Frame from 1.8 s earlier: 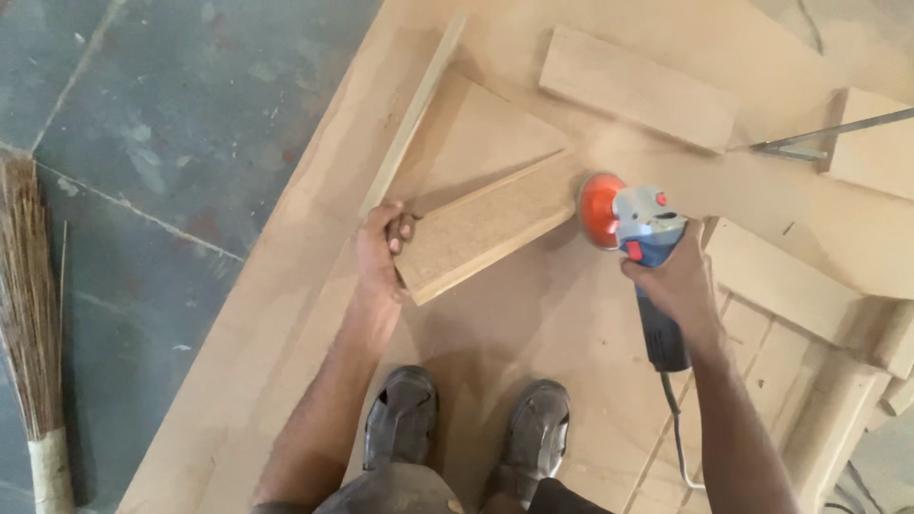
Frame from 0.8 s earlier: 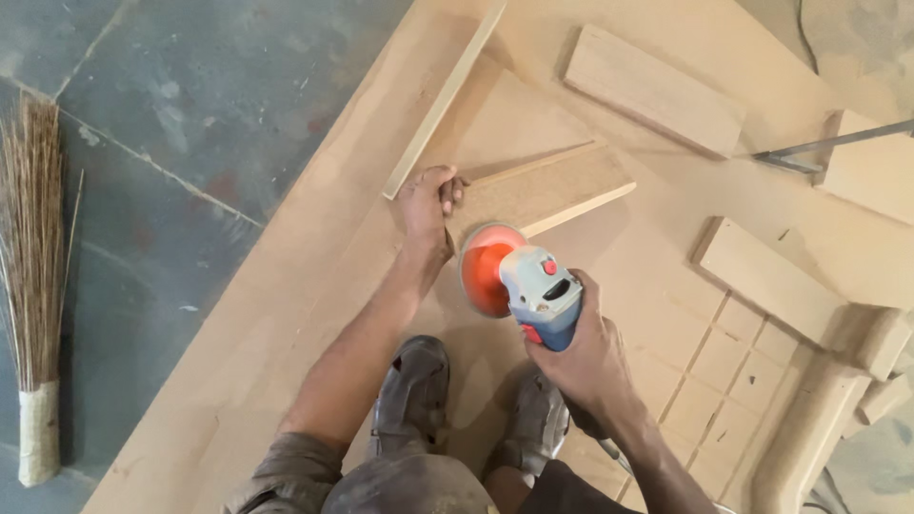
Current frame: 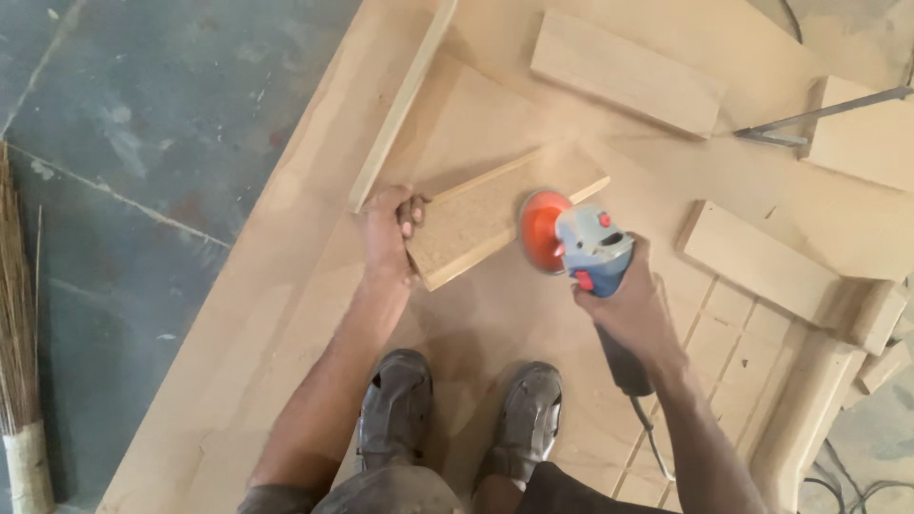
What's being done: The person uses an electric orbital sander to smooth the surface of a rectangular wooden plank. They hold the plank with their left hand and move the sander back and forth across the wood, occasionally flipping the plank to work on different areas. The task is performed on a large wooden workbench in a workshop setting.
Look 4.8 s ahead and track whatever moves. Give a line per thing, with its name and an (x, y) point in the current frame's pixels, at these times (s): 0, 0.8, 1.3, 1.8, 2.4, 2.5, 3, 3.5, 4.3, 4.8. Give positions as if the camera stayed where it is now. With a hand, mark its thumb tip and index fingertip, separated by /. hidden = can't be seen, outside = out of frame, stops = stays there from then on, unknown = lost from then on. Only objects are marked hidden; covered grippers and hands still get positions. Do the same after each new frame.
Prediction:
beveled wooden plank: (503, 213) (510, 193) (508, 189) (504, 197) (505, 212) (503, 213) (506, 214) (504, 196) (503, 198) (510, 211)
blue electric sander with orange disc: (600, 264) (648, 267) (520, 297) (542, 290) (634, 239) (651, 233) (692, 233) (554, 301) (550, 286) (634, 243)
left hand: (408, 189)/(400, 216) (403, 169)/(393, 198) (407, 173)/(407, 192) (407, 184)/(399, 205) (403, 191)/(390, 217) (405, 188)/(391, 213) (402, 186)/(388, 213) (401, 178)/(392, 205) (401, 188)/(394, 208) (407, 192)/(396, 216)
right hand: (579, 287)/(620, 237) (616, 283)/(662, 242) (498, 328)/(542, 252) (524, 317)/(569, 248) (610, 259)/(658, 210) (628, 254)/(675, 212) (662, 247)/(713, 216) (530, 333)/(578, 260) (529, 313)/(577, 247) (607, 264)/(660, 216)

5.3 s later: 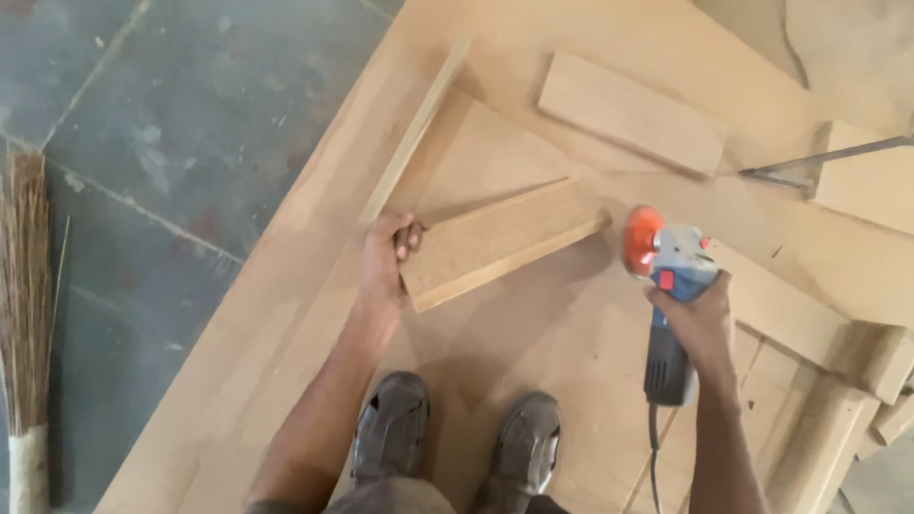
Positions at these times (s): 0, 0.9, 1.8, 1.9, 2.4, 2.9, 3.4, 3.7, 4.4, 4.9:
beveled wooden plank: (501, 243) (507, 224) (511, 241) (511, 242) (514, 237) (518, 221) (517, 223) (511, 228) (518, 238) (526, 224)
blue electric sander with orange disc: (680, 274) (509, 336) (630, 281) (650, 274) (697, 283) (542, 328) (526, 326) (579, 304) (684, 261) (610, 329)
left hand: (406, 215)/(392, 242) (413, 204)/(411, 224) (415, 215)/(402, 237) (415, 215)/(403, 238) (411, 213)/(401, 232) (426, 199)/(420, 219) (421, 204)/(418, 223) (420, 212)/(412, 232) (421, 214)/(407, 238) (431, 199)/(423, 221)
right hand: (651, 289)/(704, 265) (487, 367)/(535, 297) (601, 298)/(653, 264) (622, 291)/(677, 257) (668, 296)/(725, 274) (515, 353)/(569, 293) (506, 354)/(555, 290) (552, 325)/(606, 276) (657, 270)/(710, 243) (577, 351)/(633, 304)

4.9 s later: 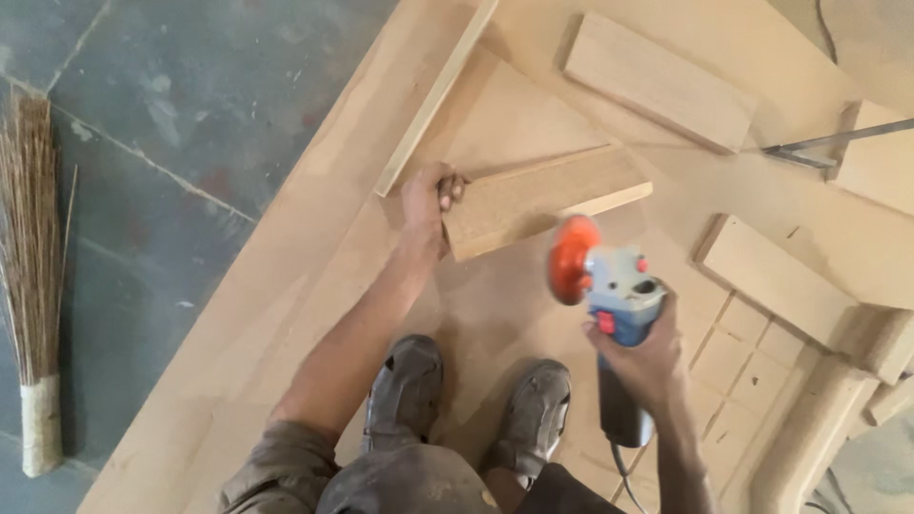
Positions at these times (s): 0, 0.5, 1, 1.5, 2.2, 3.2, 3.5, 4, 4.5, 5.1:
beveled wooden plank: (544, 197) (534, 198) (540, 200) (536, 212) (529, 223) (534, 212) (542, 206) (542, 211) (537, 223) (546, 236)
blue electric sander with orange disc: (624, 306) (540, 308) (537, 307) (639, 275) (712, 316) (613, 322) (548, 319) (569, 305) (694, 264) (696, 322)
left hand: (448, 168)/(440, 190) (416, 142)/(422, 184) (418, 148)/(423, 187) (424, 155)/(418, 191) (422, 154)/(416, 199) (416, 149)/(421, 190) (421, 150)/(427, 192) (424, 158)/(423, 199) (428, 169)/(429, 193) (491, 278)/(486, 244)
right hand: (590, 325)/(648, 281) (512, 334)/(566, 272) (516, 331)/(566, 268) (611, 291)/(666, 256) (679, 321)/(729, 309) (573, 340)/(639, 287) (522, 346)/(578, 276) (546, 327)/(606, 267) (664, 274)/(724, 246) (662, 329)/(717, 307)

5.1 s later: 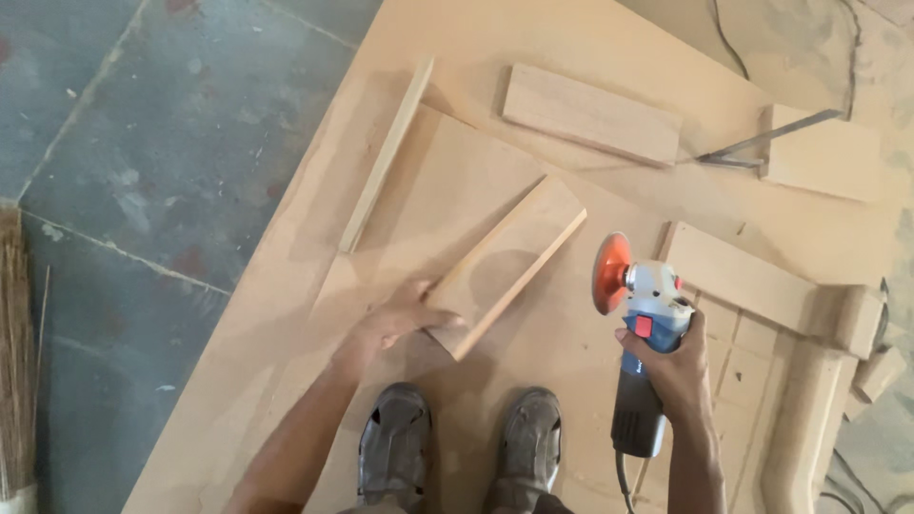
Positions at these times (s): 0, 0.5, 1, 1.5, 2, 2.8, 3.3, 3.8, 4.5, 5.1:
beveled wooden plank: (504, 266) (548, 287) (586, 248) (578, 234) (554, 218) (529, 209) (532, 209) (526, 204) (522, 208) (524, 212)
blue electric sander with orange disc: (651, 320) (737, 446) (718, 486) (661, 412) (689, 406) (631, 367) (674, 389) (664, 391) (615, 364) (651, 367)
left hand: (460, 313)/(452, 282) (554, 336)/(575, 338) (594, 298)/(624, 286) (596, 287)/(624, 273) (569, 265)/(598, 245) (549, 258)/(577, 241) (514, 223)/(572, 236) (508, 216)/(559, 221) (534, 241)/(573, 247) (534, 249)/(570, 253)
right hand: (622, 332)/(667, 303) (694, 449)/(749, 424) (671, 488)/(761, 463) (628, 423)/(703, 386) (648, 415)/(728, 384) (599, 382)/(667, 339) (635, 400)/(710, 366) (624, 402)/(698, 364) (582, 376)/(650, 331) (617, 379)/(680, 343)

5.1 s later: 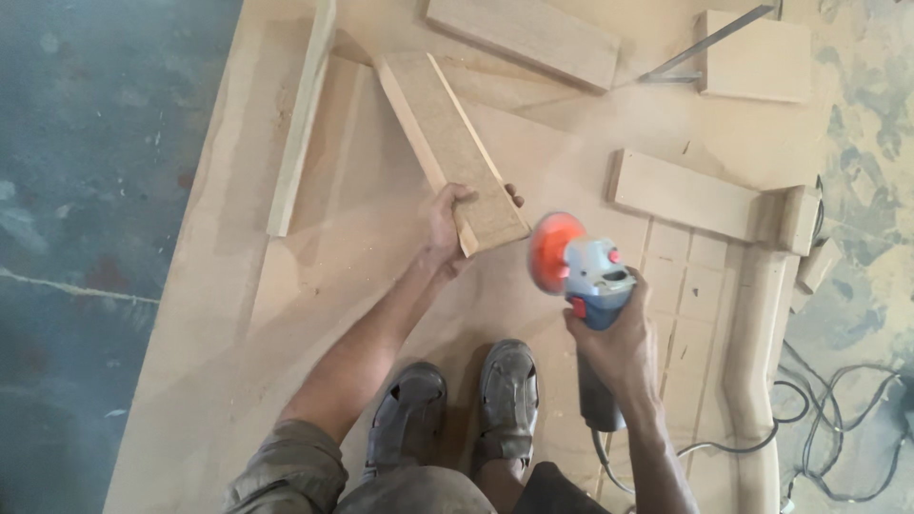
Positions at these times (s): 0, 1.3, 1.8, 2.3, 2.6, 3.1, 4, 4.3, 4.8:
blue electric sander with orange disc: (598, 293) (590, 298) (561, 304) (581, 293) (590, 304) (539, 304) (570, 296) (536, 306) (593, 302)
right hand: (567, 311)/(625, 264) (561, 316)/(616, 270) (535, 325)/(590, 274) (553, 312)/(606, 266) (559, 324)/(617, 279) (519, 327)/(570, 270) (543, 318)/(596, 267) (514, 330)/(565, 273) (562, 321)/(618, 279)

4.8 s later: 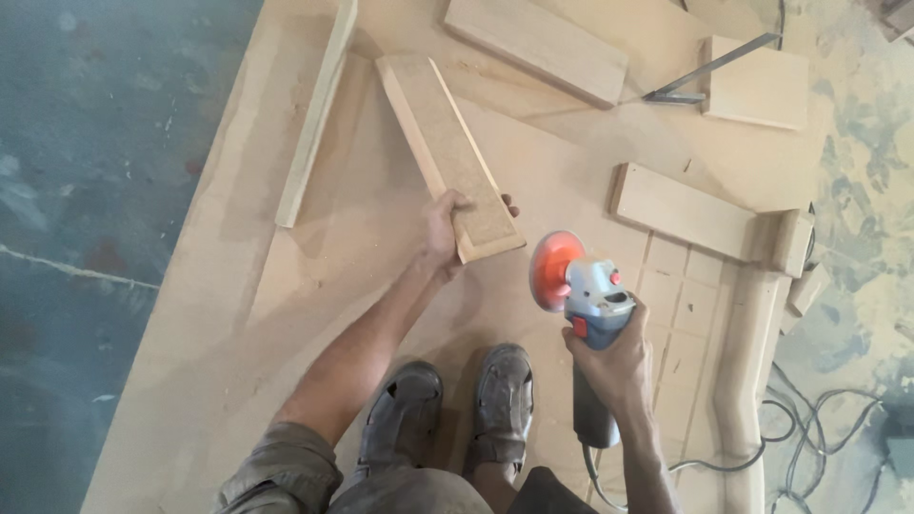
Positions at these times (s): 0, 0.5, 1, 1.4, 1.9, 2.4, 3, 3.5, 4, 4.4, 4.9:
beveled wooden plank: (450, 157) (444, 155) (449, 153) (453, 159) (447, 156) (447, 158) (448, 159) (449, 166) (432, 231) (430, 191) (497, 153)
blue electric sander with orange disc: (598, 313) (569, 302) (543, 312) (604, 313) (555, 311) (572, 309) (570, 317) (598, 308) (636, 310) (651, 323) (653, 337)
left hand: (464, 197)/(503, 194) (465, 197)/(503, 193) (468, 197)/(508, 197) (469, 200)/(505, 196) (470, 198)/(507, 196) (468, 199)/(507, 197) (466, 199)/(507, 199) (461, 210)/(499, 208) (377, 208)/(382, 190) (457, 234)/(499, 202) (491, 240)/(450, 161)
right hand: (567, 329)/(624, 291) (543, 324)/(595, 277) (523, 336)/(574, 283) (571, 331)/(628, 293) (531, 332)/(583, 283) (544, 329)/(594, 281) (543, 340)/(598, 289) (567, 324)/(621, 288) (603, 325)/(652, 312) (617, 334)/(667, 320) (619, 346)/(669, 338)

